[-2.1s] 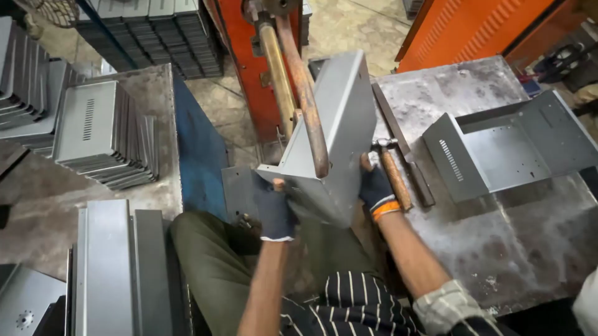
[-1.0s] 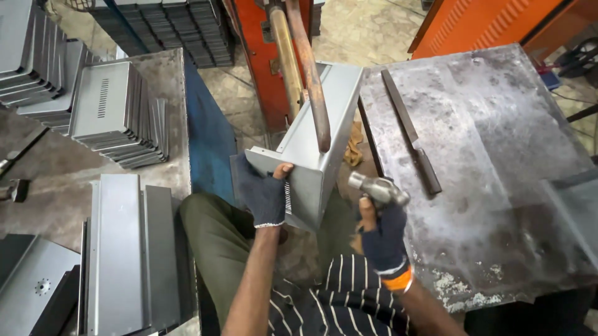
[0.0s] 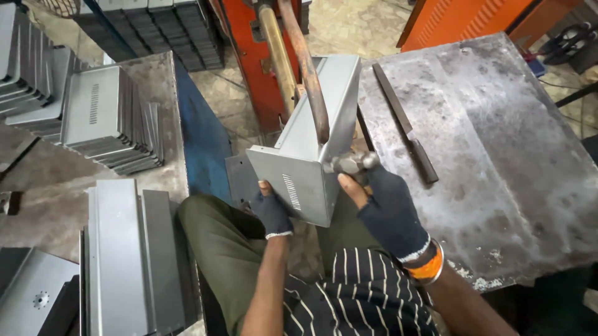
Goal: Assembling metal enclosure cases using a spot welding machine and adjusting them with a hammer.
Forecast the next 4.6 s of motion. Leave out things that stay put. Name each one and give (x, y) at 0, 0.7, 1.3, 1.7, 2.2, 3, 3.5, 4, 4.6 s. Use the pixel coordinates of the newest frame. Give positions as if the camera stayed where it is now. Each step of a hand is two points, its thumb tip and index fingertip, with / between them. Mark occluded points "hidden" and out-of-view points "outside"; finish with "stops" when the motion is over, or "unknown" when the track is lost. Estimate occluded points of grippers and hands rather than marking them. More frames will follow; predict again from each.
grey metal enclosure case with vented ends: (306, 145) (316, 114) (308, 121) (315, 123) (314, 123) (311, 118) (298, 139) (322, 150) (371, 107)
ball-peen hammer with wooden handle: (363, 182) (413, 183) (414, 182) (416, 208) (413, 203) (414, 183) (391, 137) (385, 136) (385, 136)
left hand: (262, 182)/(275, 191) (270, 176)/(292, 149) (275, 180)/(301, 149) (275, 182)/(303, 149) (277, 186)/(305, 154) (266, 174)/(284, 154) (247, 161)/(262, 163) (264, 124)/(265, 113) (312, 149)/(290, 112)
right hand: (343, 180)/(339, 164) (398, 189)/(401, 172) (398, 181)/(399, 162) (404, 196)/(396, 186) (393, 197)/(392, 185) (399, 162)/(396, 161) (382, 107)/(386, 92) (324, 100)/(344, 116) (336, 84)/(360, 97)

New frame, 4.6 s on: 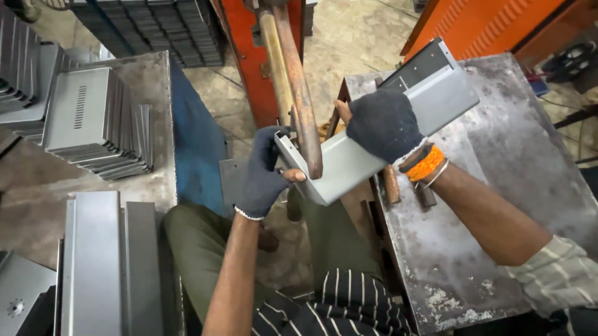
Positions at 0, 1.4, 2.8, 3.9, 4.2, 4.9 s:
grey metal enclosure case with vented ends: (374, 135) (382, 126) (378, 125) (334, 223) (270, 218) (218, 136)
left hand: (308, 178)/(287, 133) (311, 181)/(289, 135) (277, 138)/(297, 147) (252, 215)/(259, 208) (274, 181)/(261, 201) (280, 118)/(263, 128)
right hand: (338, 108)/(363, 123) (339, 118)/(360, 128) (326, 101)/(351, 111) (412, 188)/(382, 188) (379, 186)/(381, 160) (317, 175)/(326, 131)

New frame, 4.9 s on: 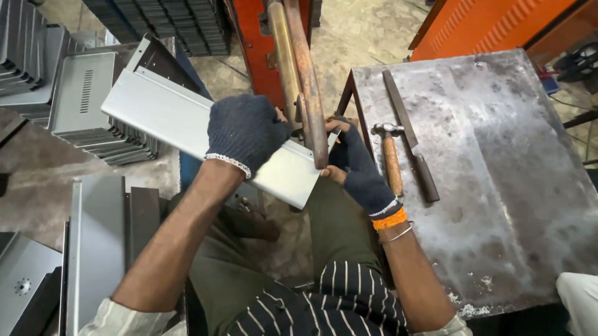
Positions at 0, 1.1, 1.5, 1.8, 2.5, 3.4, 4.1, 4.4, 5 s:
grey metal enclosure case with vented ends: (220, 131) (221, 136) (218, 130) (227, 123) (232, 123) (412, 271) (545, 137) (542, 146) (542, 146)
long flat metal file: (410, 136) (410, 136) (410, 136) (410, 136) (410, 136) (410, 136) (410, 136) (407, 125) (363, 168)
left hand: (282, 115)/(264, 124) (287, 125)/(273, 130) (288, 123)/(276, 127) (301, 105)/(276, 111) (298, 116)/(279, 119) (500, 266)/(461, 281) (412, 175)/(414, 178) (389, 182)/(381, 196) (283, 113)/(289, 98)
right hand: (317, 173)/(327, 129) (322, 170)/(329, 132) (326, 168)/(327, 130) (347, 127)/(333, 110) (364, 121)/(333, 128) (555, 159)/(532, 168) (477, 131)/(486, 123) (413, 172)/(426, 160) (369, 227)/(365, 204)

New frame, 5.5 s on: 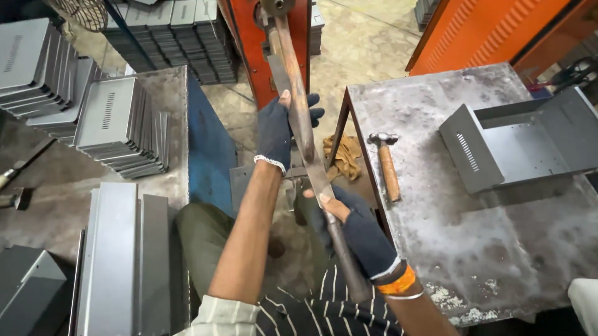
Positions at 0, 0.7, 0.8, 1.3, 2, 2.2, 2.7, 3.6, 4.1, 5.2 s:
ball-peen hammer with wooden handle: (388, 167) (388, 167) (388, 167) (388, 167) (388, 167) (388, 167) (388, 167) (384, 158) (375, 168) (375, 168)
long flat metal file: (316, 173) (318, 182) (319, 184) (322, 192) (320, 175) (353, 181) (411, 139) (402, 130) stops
U-shaped grey metal case body: (113, 259) (113, 259) (113, 259) (113, 259) (113, 259) (113, 259) (113, 259) (113, 259) (113, 259) (9, 191)
left hand: (283, 92)/(302, 91) (298, 123)/(315, 121) (297, 127)/(313, 125) (300, 130)/(316, 128) (288, 95)/(304, 88) (257, 127)/(267, 119) (357, 177)/(365, 186) (322, 183)/(326, 192) (274, 177)/(282, 184) (85, 225)/(82, 176)
right hand: (327, 200)/(306, 196) (333, 225)/(326, 246) (333, 227)/(327, 248) (331, 231)/(327, 251) (327, 185)/(319, 204) (355, 194)/(340, 204) (410, 153)/(414, 156) (383, 176)/(388, 155) (299, 192)/(303, 181) (160, 212)/(120, 169)

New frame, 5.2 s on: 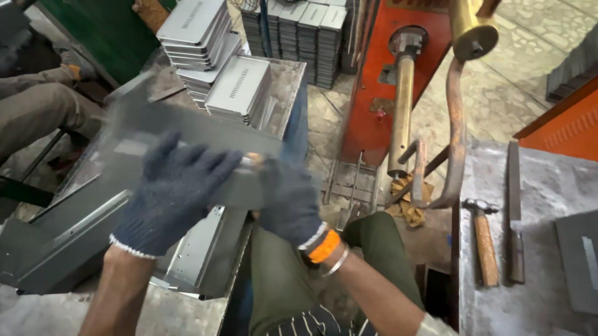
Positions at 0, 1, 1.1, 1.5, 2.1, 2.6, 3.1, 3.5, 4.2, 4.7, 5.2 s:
U-shaped grey metal case body: (192, 149) (332, 128) (332, 125) (388, 116) outside (478, 189) (468, 196) (473, 193) (465, 196) (482, 192) (493, 157)
vented grey metal end panel: (237, 84) (232, 64) (211, 98) (228, 197) (298, 205) (312, 202) (364, 220) (366, 215) (363, 212) (375, 205) (382, 172)
left hand: (209, 190)/(229, 149) (219, 93)/(222, 88) (210, 129)/(221, 117) (228, 189)/(263, 182) (298, 202)/(334, 197) (323, 209)/(342, 199) (351, 215)/(375, 219) (354, 207)/(374, 219) (357, 205)/(379, 206) (403, 274)/(367, 200) (414, 245)/(376, 170)
right hand: (261, 201)/(253, 152) (323, 180)/(367, 153) (321, 178)/(365, 151) (357, 162)/(429, 134) outside (465, 246)/(460, 221) (427, 269)/(442, 254) (432, 269)/(447, 251) (425, 270)/(435, 254) (425, 262)/(445, 249) (465, 210)/(454, 194)

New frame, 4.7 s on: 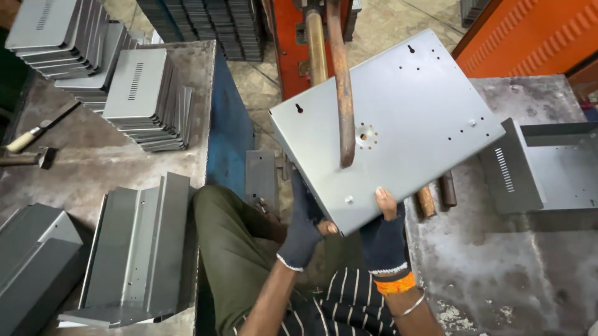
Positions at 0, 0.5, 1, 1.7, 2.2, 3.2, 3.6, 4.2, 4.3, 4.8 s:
U-shaped grey metal case body: (387, 131) (382, 95) (382, 89) (389, 97) (366, 124) (393, 108) (392, 112) (391, 89) (393, 93) (367, 90)
vented grey metal end panel: (299, 171) (297, 136) (298, 127) (302, 143) (345, 201) hidden hidden hidden hidden hidden
left hand: (337, 230)/(295, 168) (341, 199)/(296, 135) (339, 190)/(295, 124) (316, 203)/(298, 141) (280, 172)/(282, 144) (306, 169)/(315, 159) (309, 179)/(319, 163) (337, 185)/(329, 156) (340, 186)/(329, 160) (314, 180)/(294, 146)
right hand: (364, 210)/(376, 193) (378, 152)/(369, 140) (377, 146)/(366, 134) (385, 164)/(376, 155) (421, 166)/(409, 161) (446, 159)/(427, 157) (449, 153)/(426, 148) (458, 136)/(433, 129) (456, 135)/(432, 126) (427, 140)/(401, 129)

